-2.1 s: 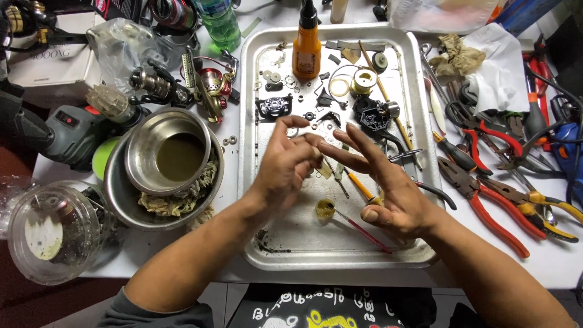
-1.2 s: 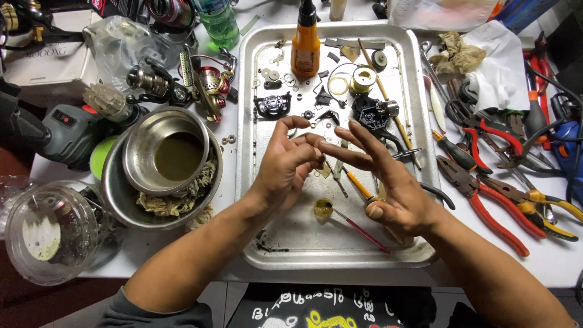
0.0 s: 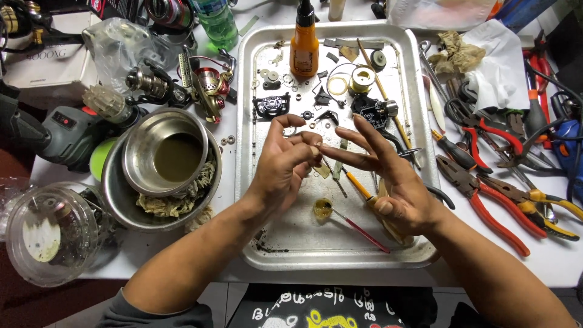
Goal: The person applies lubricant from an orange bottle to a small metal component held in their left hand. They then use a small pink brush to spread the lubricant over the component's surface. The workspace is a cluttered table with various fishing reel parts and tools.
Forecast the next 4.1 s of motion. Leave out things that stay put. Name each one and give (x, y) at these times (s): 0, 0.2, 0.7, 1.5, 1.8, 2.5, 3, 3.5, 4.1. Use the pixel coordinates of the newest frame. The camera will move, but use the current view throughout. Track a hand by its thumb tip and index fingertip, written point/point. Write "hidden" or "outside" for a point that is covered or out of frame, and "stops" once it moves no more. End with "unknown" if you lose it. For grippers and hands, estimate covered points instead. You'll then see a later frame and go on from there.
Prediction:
small metal bearing: (319, 150) (320, 151) (321, 152) (322, 155) (327, 160) (323, 156) (323, 154) (323, 153) hidden
left hand: (312, 153)/(301, 124) (319, 159)/(312, 132) (313, 157)/(305, 127) (312, 158)/(305, 127) (320, 162)/(312, 132) (318, 164)/(311, 132) (328, 170)/(319, 138) (316, 160)/(306, 130) (328, 175)/(323, 142)
right hand: (376, 206)/(356, 118) (376, 206)/(356, 120) (377, 207)/(358, 121) (391, 197)/(368, 116) (377, 209)/(353, 123) (343, 209)/(324, 149) (349, 214)/(322, 152) (351, 217)/(323, 149) (348, 217)/(319, 153)

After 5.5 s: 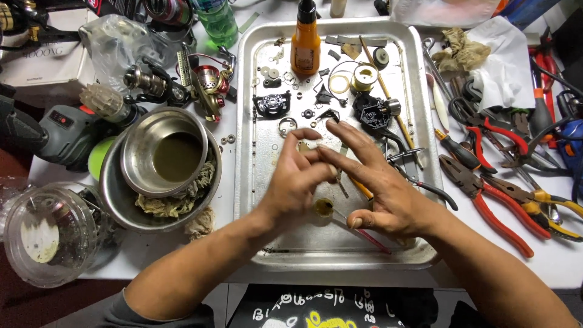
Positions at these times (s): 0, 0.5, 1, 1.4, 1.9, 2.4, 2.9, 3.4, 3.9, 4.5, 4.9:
left hand: (331, 173)/(321, 140) (312, 151)/(297, 121) (309, 150)/(297, 121) (322, 164)/(313, 134) (314, 158)/(302, 126) (319, 163)/(308, 132) (313, 157)/(301, 126) (313, 153)/(301, 124) (315, 155)/(300, 124) (330, 170)/(315, 136) (325, 166)/(313, 132)
right hand: (353, 221)/(322, 151) (351, 223)/(323, 150) (371, 226)/(348, 131) (372, 226)/(347, 130) (380, 223)/(356, 125) (379, 224)/(358, 124) (383, 223)/(360, 125) (387, 219)/(365, 118) (397, 218)/(370, 115) (351, 211)/(326, 153) (354, 219)/(328, 149)

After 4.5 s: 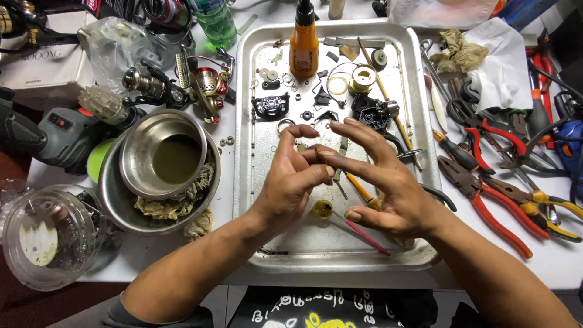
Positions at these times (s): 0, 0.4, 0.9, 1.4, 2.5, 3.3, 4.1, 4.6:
small pink brush: (358, 231) (358, 231) (358, 231) (358, 231) (358, 231) (358, 231) (350, 151) (361, 106)
left hand: (329, 172)/(314, 138) (324, 168)/(311, 134) (333, 175)/(320, 141) (319, 162)/(304, 130) (324, 170)/(313, 138) (321, 159)/(301, 132) (315, 160)/(296, 140) (306, 159)/(291, 137)
right hand: (349, 212)/(324, 154) (353, 220)/(326, 151) (354, 224)/(324, 155) (354, 223)/(325, 152) (351, 220)/(324, 152) (341, 208)/(357, 194) (358, 193)/(368, 195) (369, 155)/(354, 166)

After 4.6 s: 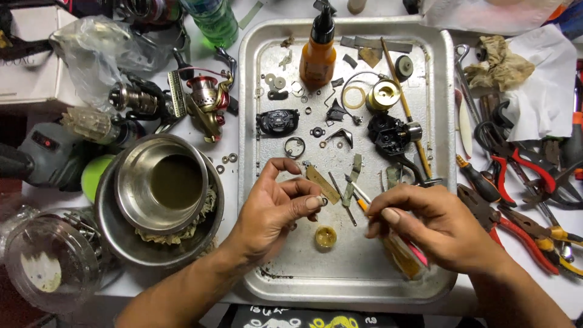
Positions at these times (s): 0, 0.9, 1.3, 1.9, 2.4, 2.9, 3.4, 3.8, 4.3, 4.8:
small metal bearing: (323, 200) (323, 203) (324, 204) (328, 210) (331, 216) (331, 217) (334, 219) stops
small pink brush: (392, 224) (350, 238) (343, 244) (421, 228) (416, 227) (410, 240) (410, 242) (418, 225) (415, 221) (414, 219)
left hand: (315, 203)/(299, 171) (313, 207)/(296, 176) (314, 207)/(296, 177) (319, 213)/(301, 180) (324, 219)/(305, 185) (324, 218)/(304, 186) (327, 222)/(305, 188) (324, 219)/(308, 187) stops
right hand: (386, 213)/(368, 216) (338, 245)/(333, 236) (336, 246)/(328, 239) (417, 234)/(406, 219) (405, 232)/(394, 217) (397, 242)/(383, 226) (393, 245)/(380, 230) (408, 233)/(398, 216) (404, 226)/(392, 214) (403, 223)/(395, 211)

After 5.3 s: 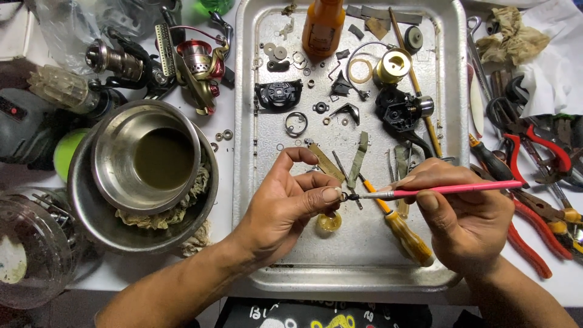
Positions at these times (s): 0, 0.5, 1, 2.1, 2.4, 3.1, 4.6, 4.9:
small pink brush: (435, 190) (442, 206) (437, 226) (446, 210) (445, 213) (424, 234) (418, 252) (417, 255)
right hand: (424, 194)/(412, 183) (425, 209)/(412, 192) (415, 223)/(398, 201) (425, 208)/(414, 192) (430, 215)/(414, 197) (404, 224)/(399, 201) (395, 239)/(392, 216) (390, 239)/(391, 216)

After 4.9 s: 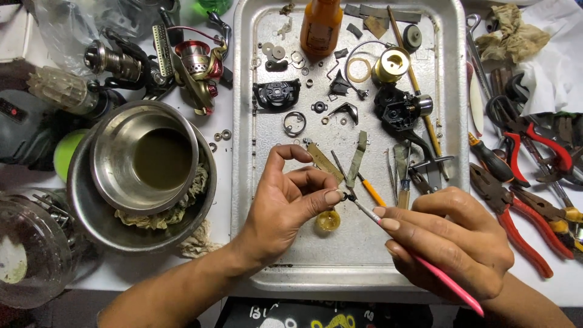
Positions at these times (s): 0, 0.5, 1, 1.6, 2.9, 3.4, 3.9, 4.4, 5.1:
small metal bearing: (344, 196) (344, 198) (344, 197) (344, 199) (353, 209) (355, 210) (357, 214) stops
small pink brush: (414, 254) (415, 254) (417, 258) (406, 201) (390, 202) (392, 203) (390, 205) (393, 204) (388, 204)
left hand: (334, 197)/(309, 160) (336, 197)/(312, 162) (335, 197)/(309, 162) (333, 198)/(319, 163) (342, 208)/(329, 174) (344, 212)/(328, 174) (346, 216)/(334, 175) stops
right hand: (387, 239)/(389, 216) (391, 243)/(390, 216) (391, 244)/(389, 220) (382, 203)/(376, 187) (360, 216)/(370, 197) (356, 217)/(370, 197) (365, 223)/(368, 197) (367, 227)/(375, 199) (366, 222)/(364, 197)

